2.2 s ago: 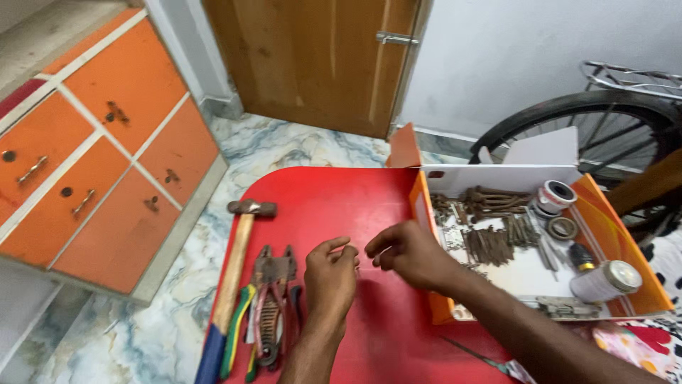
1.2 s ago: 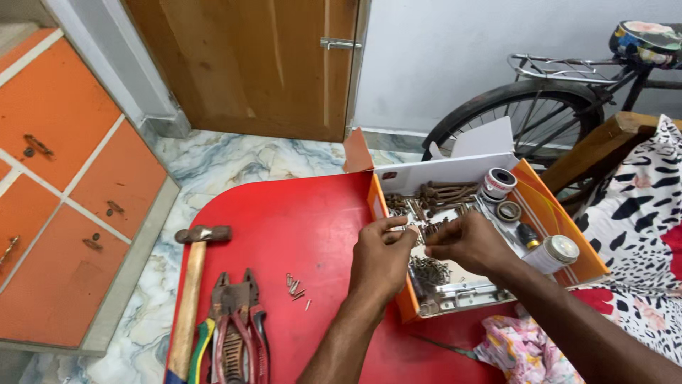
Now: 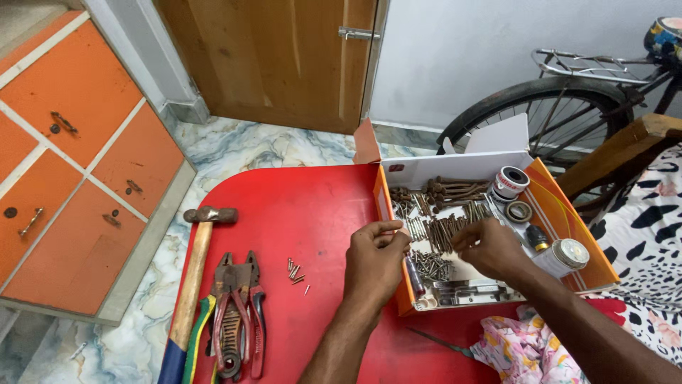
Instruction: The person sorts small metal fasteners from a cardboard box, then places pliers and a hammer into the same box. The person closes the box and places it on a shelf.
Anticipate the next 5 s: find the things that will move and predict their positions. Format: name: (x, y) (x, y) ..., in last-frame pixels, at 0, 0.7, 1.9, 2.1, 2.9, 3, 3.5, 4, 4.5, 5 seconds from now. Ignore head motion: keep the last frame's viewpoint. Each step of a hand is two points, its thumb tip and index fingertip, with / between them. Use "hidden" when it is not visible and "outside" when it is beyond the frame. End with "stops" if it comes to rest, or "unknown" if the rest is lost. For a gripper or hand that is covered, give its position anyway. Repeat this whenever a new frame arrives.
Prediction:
small metal nail: hidden hidden hidden (319, 286) (415, 222) hidden hidden hidden hidden hidden
small metal nail: hidden hidden hidden hidden hidden hidden hidden hidden (328, 272) (392, 240)
left hand: (405, 232)/(401, 227) (302, 279)/(300, 274) (309, 290)/(309, 276) (313, 290)/(310, 277) (413, 224)/(403, 207) (445, 225)/(428, 207) (453, 235)/(437, 230) (335, 255)/(332, 249) (323, 274)/(322, 267) (380, 237)/(399, 240)
right hand: (461, 254)/(454, 246) (310, 283)/(303, 274) (330, 284)/(323, 275) (329, 286)/(322, 278) (415, 230)/(417, 217) (444, 232)/(440, 223) (459, 252)/(452, 248) (365, 250)/(349, 241) (330, 275)/(324, 263) (401, 245)/(404, 205)

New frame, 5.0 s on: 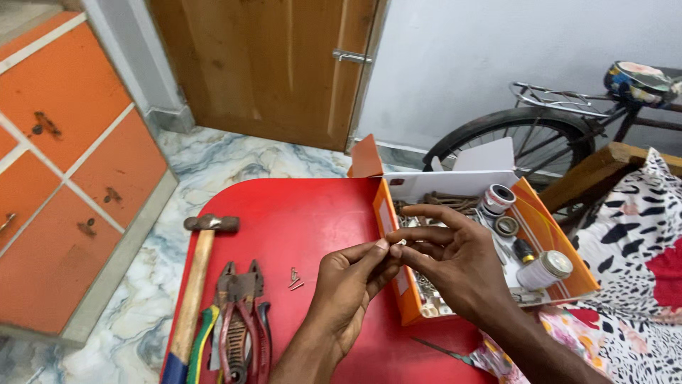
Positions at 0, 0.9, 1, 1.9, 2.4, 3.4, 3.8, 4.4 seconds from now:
small metal nail: hidden (344, 265) (344, 265) (353, 246) (358, 235) hidden hidden hidden
left hand: (381, 243)/(397, 247) (431, 236)/(436, 237) (420, 232)/(425, 232) (306, 266)/(311, 261) (349, 235)/(352, 229) (448, 263)/(427, 234) (412, 251)/(402, 228) (321, 295)/(306, 280)
right hand: (401, 250)/(402, 213) (451, 271)/(445, 266) (451, 262)/(445, 257) (340, 289)/(333, 288) (364, 239)/(361, 220) (445, 274)/(439, 264) (442, 261)/(437, 251) (347, 279)/(333, 269)

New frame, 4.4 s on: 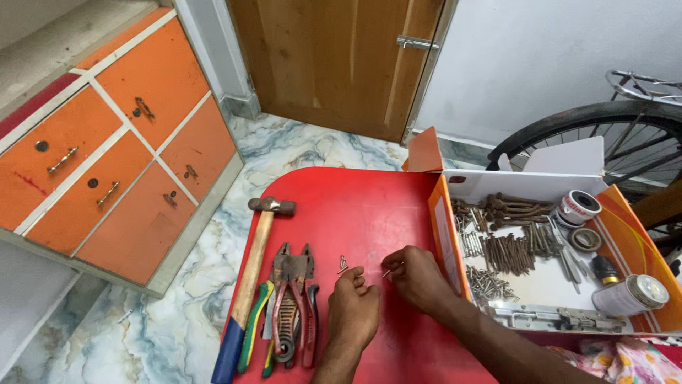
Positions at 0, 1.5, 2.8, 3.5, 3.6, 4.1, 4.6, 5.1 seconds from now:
small metal screw: (344, 263) (344, 263) hidden (448, 236) (474, 236) hidden hidden hidden
left hand: (372, 287)/(357, 270) (515, 230)/(504, 247) (351, 258)/(354, 272) (435, 209)/(447, 231) (471, 216)/(470, 231) (528, 243)/(498, 252) (484, 229)/(467, 227) (357, 247)/(336, 252)
right hand: (399, 274)/(385, 263) (511, 286)/(514, 282) (359, 280)/(354, 271) (454, 240)/(450, 233) (479, 240)/(473, 233) (514, 285)/(511, 277) (499, 256)/(489, 246) (377, 272)/(362, 259)

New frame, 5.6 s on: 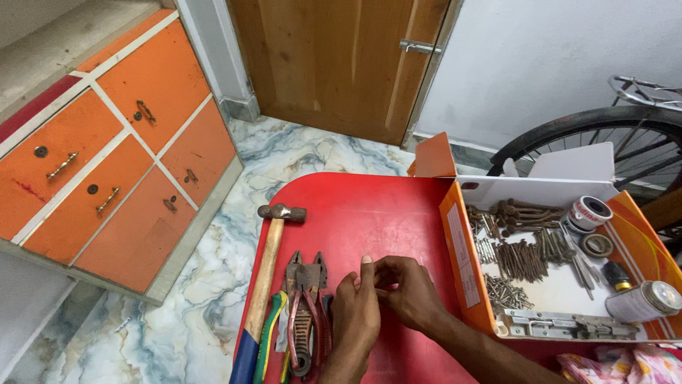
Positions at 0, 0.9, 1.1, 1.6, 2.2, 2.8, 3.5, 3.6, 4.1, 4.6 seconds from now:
small metal screw: (372, 273) (372, 273) (372, 273) (372, 273) (395, 266) (417, 259) hidden hidden hidden hidden
left hand: (365, 262)/(369, 285) (549, 250)/(502, 254) (551, 250)/(504, 252) (456, 236)/(439, 234) (376, 270)/(375, 289) (408, 238)/(391, 246) (549, 241)/(504, 233) (556, 242)/(512, 235) (451, 243)/(436, 240) (352, 270)/(355, 282)
right hand: (370, 290)/(371, 278) (527, 283)/(521, 276) (528, 300)/(519, 290) (476, 251)/(470, 244) (380, 284)/(380, 281) (417, 254)/(412, 253) (521, 272)/(521, 278) (522, 283)/(522, 286) (483, 226)/(486, 253) (368, 275)/(375, 267)

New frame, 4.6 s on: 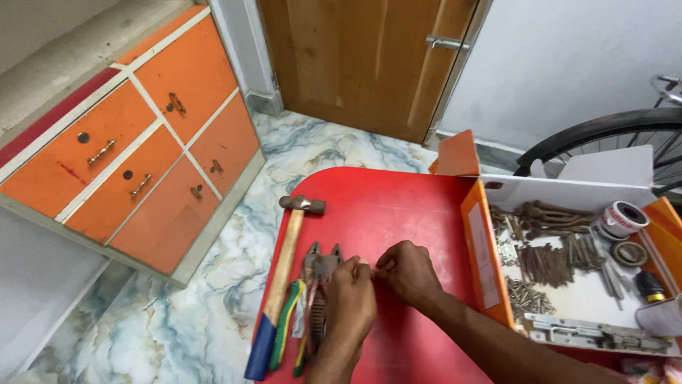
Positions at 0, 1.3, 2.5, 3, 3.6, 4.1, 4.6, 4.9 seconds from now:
red-handled cutting pliers: (319, 289) (319, 289) (314, 302) (365, 269) (467, 236) (517, 271) (550, 284) (557, 288)
left hand: (361, 267)/(364, 279) (537, 270)/(526, 259) (313, 312)/(301, 302) (350, 303)/(345, 285) (447, 261)/(451, 245) (495, 248)/(501, 264) (520, 266)/(533, 277) (523, 271)/(539, 287)
right hand: (376, 273)/(384, 266) (537, 298)/(542, 297) (331, 311)/(335, 303) (399, 307)/(394, 291) (481, 264)/(476, 239) (523, 280)/(515, 260) (560, 315)/(534, 301) (551, 318)/(540, 275)

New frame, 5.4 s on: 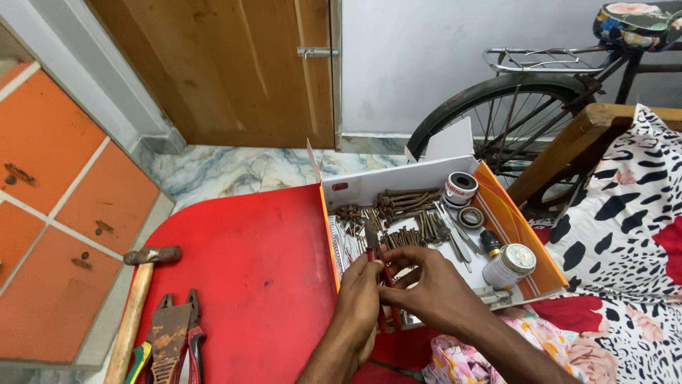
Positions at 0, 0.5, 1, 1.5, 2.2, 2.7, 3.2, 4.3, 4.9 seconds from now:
red-handled cutting pliers: (380, 269) (436, 268) (438, 271) (434, 274) (451, 279) (463, 282) stops
rusty scraper with ribbed handle: (167, 356) (167, 356) (167, 356) (167, 356) (167, 356) (185, 365) (192, 341) (459, 261) (454, 265)
left hand: (374, 267)/(389, 269) (388, 262)/(383, 257) (399, 266)/(391, 261) (400, 266)/(390, 260) (343, 238)/(352, 227) (176, 354)/(179, 342) (198, 330)/(214, 338) (415, 272)/(412, 271) (406, 261)/(402, 258)
right hand: (377, 288)/(380, 263) (451, 281)/(424, 257) (456, 284)/(431, 262) (452, 285)/(429, 265) (369, 248)/(361, 243) (203, 359)/(201, 354) outside/(192, 344) (471, 266)/(449, 255) (471, 270)/(446, 253)

